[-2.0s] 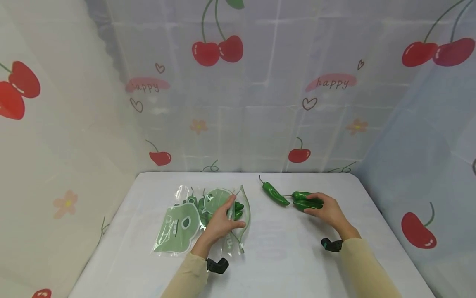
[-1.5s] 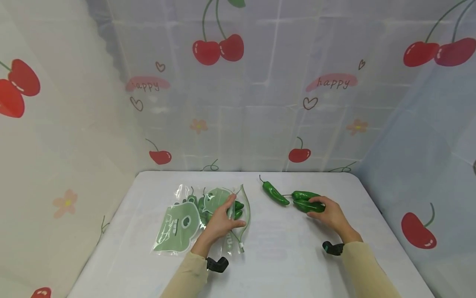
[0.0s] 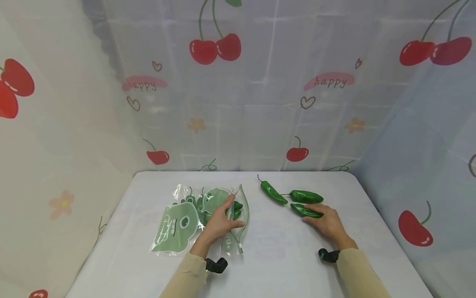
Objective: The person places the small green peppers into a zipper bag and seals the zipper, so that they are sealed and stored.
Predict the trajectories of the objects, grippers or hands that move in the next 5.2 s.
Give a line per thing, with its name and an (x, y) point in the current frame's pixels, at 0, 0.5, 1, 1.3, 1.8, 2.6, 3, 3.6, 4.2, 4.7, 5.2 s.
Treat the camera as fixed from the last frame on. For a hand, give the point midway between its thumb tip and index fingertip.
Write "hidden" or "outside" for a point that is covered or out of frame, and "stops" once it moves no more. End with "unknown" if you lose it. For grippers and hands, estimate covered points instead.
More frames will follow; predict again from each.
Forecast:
small green pepper: (306, 212) (304, 214) (299, 215) (296, 214) (292, 212) (278, 210) (271, 210) (263, 209) (256, 212) (251, 214) (244, 216)
right hand: (306, 212) (304, 214) (299, 216) (295, 215) (291, 213) (283, 213) (275, 213) (268, 212) (262, 214) (257, 216) (254, 216)

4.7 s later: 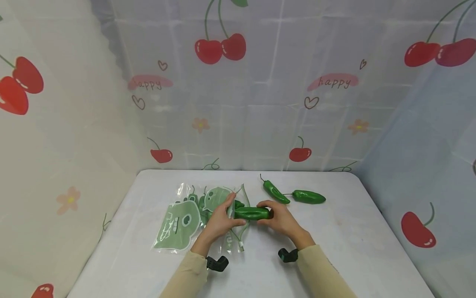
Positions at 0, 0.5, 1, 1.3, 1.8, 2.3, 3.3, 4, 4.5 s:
small green pepper: (253, 214) (247, 215) (242, 215) (240, 215) (238, 218) (238, 218) (235, 219) hidden hidden
right hand: (259, 215) (256, 215) (253, 215) (253, 213) (253, 211) (256, 209) (251, 209) (245, 206) (247, 205)

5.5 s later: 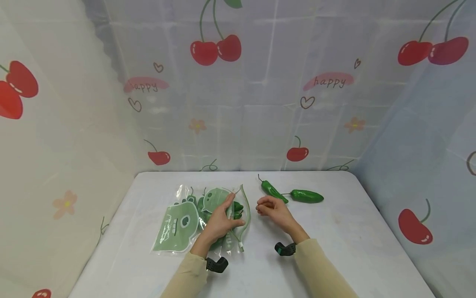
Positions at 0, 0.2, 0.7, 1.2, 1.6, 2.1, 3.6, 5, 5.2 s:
right hand: (260, 205) (264, 204) (276, 196) (291, 189) (296, 191) (301, 192) (305, 196) (303, 200) (303, 203)

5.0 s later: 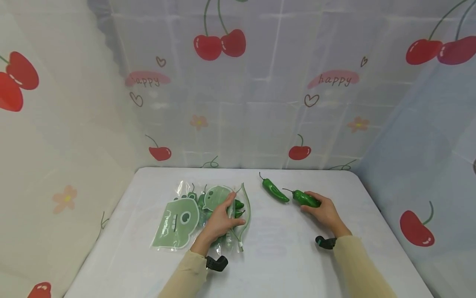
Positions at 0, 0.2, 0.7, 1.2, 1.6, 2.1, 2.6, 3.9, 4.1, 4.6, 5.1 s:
small green pepper: (307, 199) (306, 202) (305, 207) (299, 208) (289, 212) (276, 211) (266, 211) (251, 210) (249, 210) (248, 209) (245, 207)
right hand: (305, 200) (304, 202) (303, 206) (298, 209) (291, 213) (279, 214) (269, 213) (253, 211) (251, 211) stops

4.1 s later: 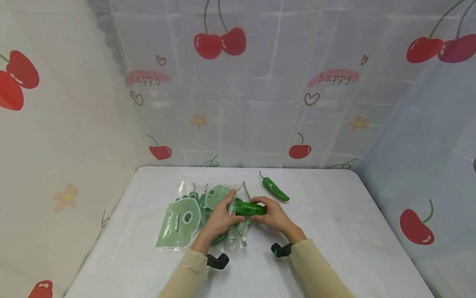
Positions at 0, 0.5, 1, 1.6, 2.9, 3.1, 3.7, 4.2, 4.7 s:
small green pepper: (250, 209) (248, 208) (245, 206) (242, 205) (236, 204) (236, 204) (235, 203) hidden hidden
right hand: (252, 210) (250, 209) (250, 207) (249, 206) (241, 204) (240, 203) (243, 203) (256, 198) (270, 191)

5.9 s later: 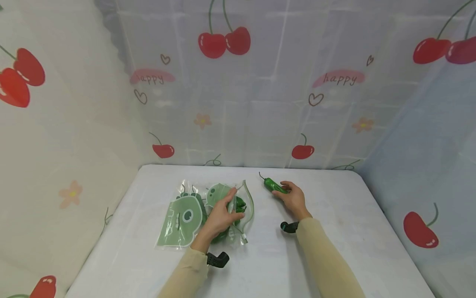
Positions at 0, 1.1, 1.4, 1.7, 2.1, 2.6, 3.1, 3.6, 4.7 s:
small green pepper: (276, 187) (276, 191) (277, 192) (280, 194) (281, 195) (278, 199) (273, 202) (266, 203) (254, 199)
right hand: (279, 188) (279, 192) (281, 192) (282, 195) (283, 196) (281, 201) (276, 203) (269, 203) (258, 198)

